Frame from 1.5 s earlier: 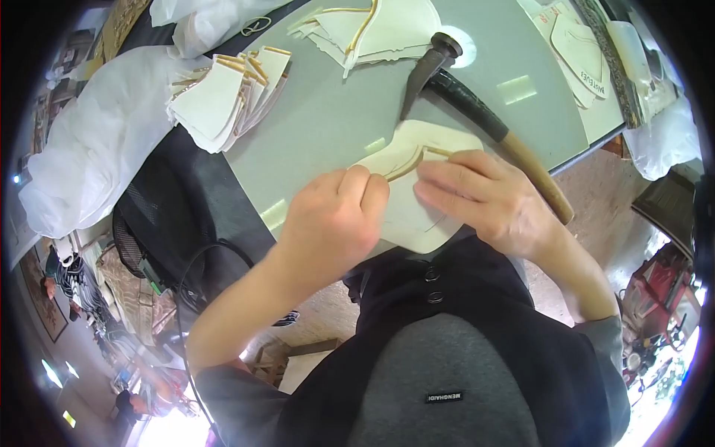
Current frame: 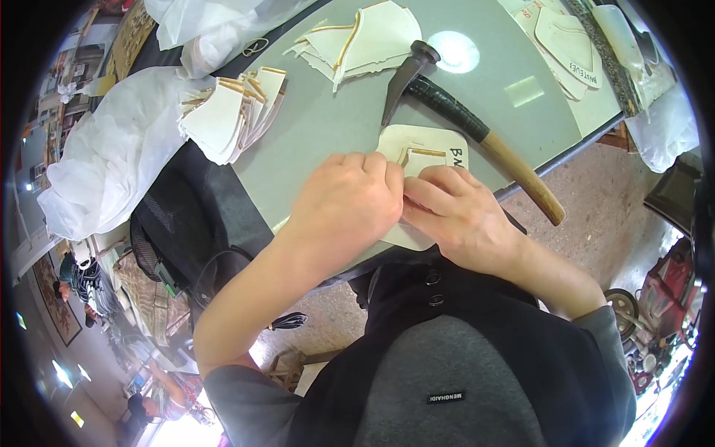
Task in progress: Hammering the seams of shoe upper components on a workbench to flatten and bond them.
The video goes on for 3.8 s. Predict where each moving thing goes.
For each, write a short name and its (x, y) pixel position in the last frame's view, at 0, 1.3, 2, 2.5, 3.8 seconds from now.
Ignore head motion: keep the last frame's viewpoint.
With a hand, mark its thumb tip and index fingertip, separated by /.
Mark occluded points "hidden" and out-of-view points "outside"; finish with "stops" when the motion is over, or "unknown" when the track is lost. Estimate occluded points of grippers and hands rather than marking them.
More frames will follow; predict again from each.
cobbler's hammer with black-taped wooden handle: (458, 115) (458, 115) (458, 115) (494, 100) (471, 174)
white shoe upper piece with tan edge: (413, 179) (407, 188) (411, 187) (414, 190) (408, 194)
left hand: (373, 194)/(374, 186) (380, 200)/(382, 179) (385, 217)/(386, 189) (397, 216)/(389, 188) (392, 214)/(381, 191)
right hand: (425, 226)/(398, 195) (435, 216)/(409, 197) (465, 161)/(419, 138) (470, 127)/(468, 103) (468, 199)/(474, 177)

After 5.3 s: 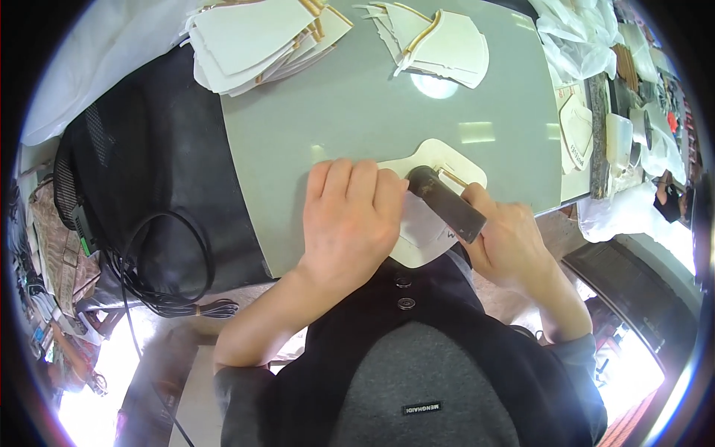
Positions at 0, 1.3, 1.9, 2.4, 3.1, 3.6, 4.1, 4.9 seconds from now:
cobbler's hammer with black-taped wooden handle: (454, 209) (446, 220) (461, 220) (432, 220) (448, 203) (447, 199) (445, 197) (409, 209)
cream pattern template with black lettering: (416, 201) (407, 202) (411, 201) (409, 202) (406, 203) (401, 204) stops
white shoe upper piece with tan edge: (417, 212) (408, 212) (410, 213) (406, 215) (407, 215) (405, 216) (404, 214) (400, 220)
left hand: (385, 191)/(386, 188) (374, 220)/(382, 198) (365, 225)/(374, 201) (366, 224)/(374, 202) (370, 221)/(370, 204) (363, 219)/(362, 201) (365, 220)/(363, 203) (372, 220)/(339, 214)
right hand: (452, 226)/(470, 206) (457, 235)/(462, 219) (445, 234)/(463, 219) (444, 228)/(459, 212) (431, 225)/(457, 207) (429, 222)/(453, 204) (424, 224)/(447, 203) (411, 225)/(444, 203)

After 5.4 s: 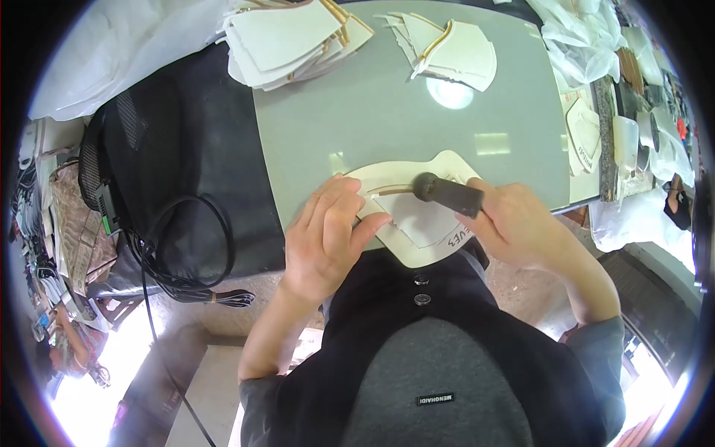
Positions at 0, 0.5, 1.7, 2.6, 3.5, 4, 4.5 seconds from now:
cobbler's hammer with black-taped wooden handle: (458, 198) (409, 202) (486, 171) (534, 155) (497, 179) (494, 168) (488, 159)
cream pattern template with black lettering: (413, 207) (404, 210) (400, 177) stops
white shoe upper piece with tan edge: (416, 215) (406, 221) (406, 207) (465, 54) stops
white shoe upper piece with tan edge: (284, 36) (284, 36) (284, 36) (284, 36) (393, 133) (411, 177) (410, 177)
left hand: (381, 216)/(354, 200) (372, 215)/(350, 187) (360, 196)/(358, 197) (399, 39)/(377, 8) (382, 132)/(387, 121) (396, 157)/(402, 144) (396, 165)/(399, 145)
right hand: (464, 217)/(479, 202) (418, 220)/(449, 204) (469, 174)/(472, 186) (521, 146)/(508, 160) (489, 172)/(480, 181) (481, 165)/(474, 174) (476, 163)/(468, 165)

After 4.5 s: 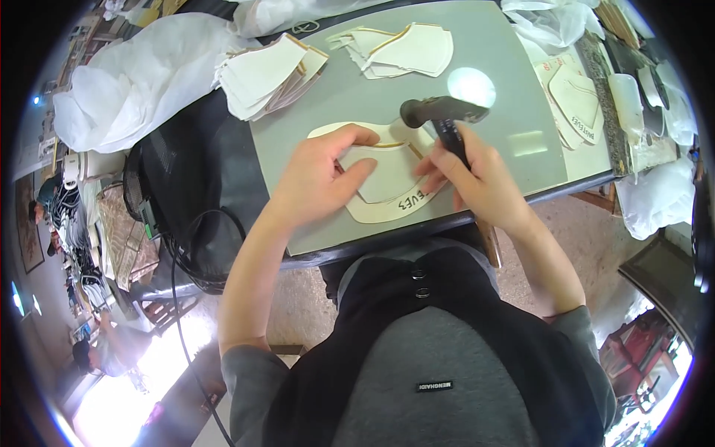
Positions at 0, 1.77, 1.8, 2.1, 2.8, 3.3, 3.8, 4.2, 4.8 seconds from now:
cobbler's hammer with black-taped wooden handle: (452, 143) (448, 158) (445, 160) (444, 151) (451, 156) (451, 163) (458, 169) (468, 158) (453, 163)
cream pattern template with black lettering: (381, 174) (381, 174) (381, 174) (381, 174) (393, 182) (395, 184) stops
white shoe upper piece with tan edge: (385, 172) (387, 173) (384, 174) (384, 173) (398, 184) (404, 188) stops
left hand: (368, 163)/(372, 145) (372, 166)/(373, 148) (371, 166)/(373, 149) (374, 169)/(375, 147) (379, 183)/(374, 148) (383, 191)/(384, 165) (393, 175)/(396, 162) (394, 181)/(406, 170) (382, 190)/(396, 174)
right hand: (437, 149)/(436, 152) (434, 157)/(430, 162) (430, 159)/(426, 163) (426, 157)/(424, 162) (444, 175)/(469, 174) (448, 180)/(478, 177) (454, 185)/(484, 180) (454, 179)/(480, 173) (448, 181)/(477, 174)

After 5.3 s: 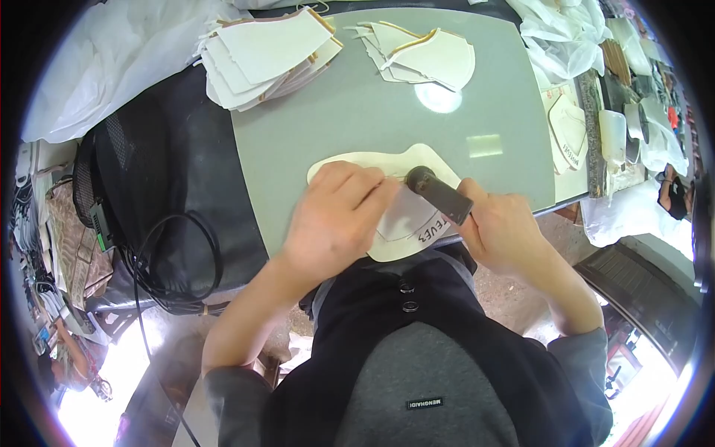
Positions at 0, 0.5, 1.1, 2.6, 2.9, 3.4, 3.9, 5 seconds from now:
cobbler's hammer with black-taped wooden handle: (446, 199) (436, 197) (440, 194) (415, 170) (411, 173) (383, 188) (385, 175) (468, 153)
cream pattern template with black lettering: (395, 200) (392, 200) (384, 201) (379, 196) (375, 197) (376, 198) (379, 201) (399, 191)
white shoe upper piece with tan edge: (401, 209) (398, 207) (391, 207) (386, 202) (383, 204) (382, 207) (384, 207) (399, 199)
left hand: (372, 207)/(392, 186) (366, 205)/(386, 185) (362, 200)/(371, 185) (354, 216)/(347, 191) (352, 211)/(342, 186) (349, 211)/(344, 194) (349, 206)/(329, 191) (352, 203)/(347, 204)
right hand: (446, 215)/(470, 205) (438, 211)/(463, 200) (427, 213)/(451, 202) (401, 194)/(432, 188) (403, 195)/(431, 188) (388, 202)/(420, 189) (391, 196)/(424, 184) (470, 138)/(458, 177)

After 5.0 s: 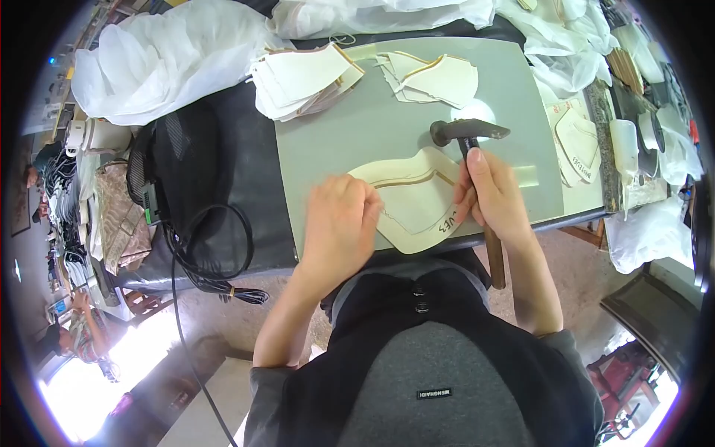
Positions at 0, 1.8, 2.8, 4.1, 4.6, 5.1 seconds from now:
cobbler's hammer with black-taped wooden handle: (473, 162) (473, 164) (473, 163) (488, 166) (465, 161) (469, 161)
white shoe upper piece with tan edge: (412, 202) (410, 196) (446, 78) stops
white shoe upper piece with tan edge: (309, 69) (309, 69) (309, 69) (406, 187) (404, 186) (404, 193)
left hand: (371, 204)/(367, 204) (369, 189)/(359, 188) (432, 74)/(409, 54) (389, 180)/(417, 160) (390, 184)/(390, 143) (386, 188)/(384, 153)
right hand: (472, 148)/(466, 185) (468, 148)/(461, 181) (471, 150)/(459, 177) (475, 148)/(473, 178) (449, 151)/(443, 170) (457, 144)/(449, 171)

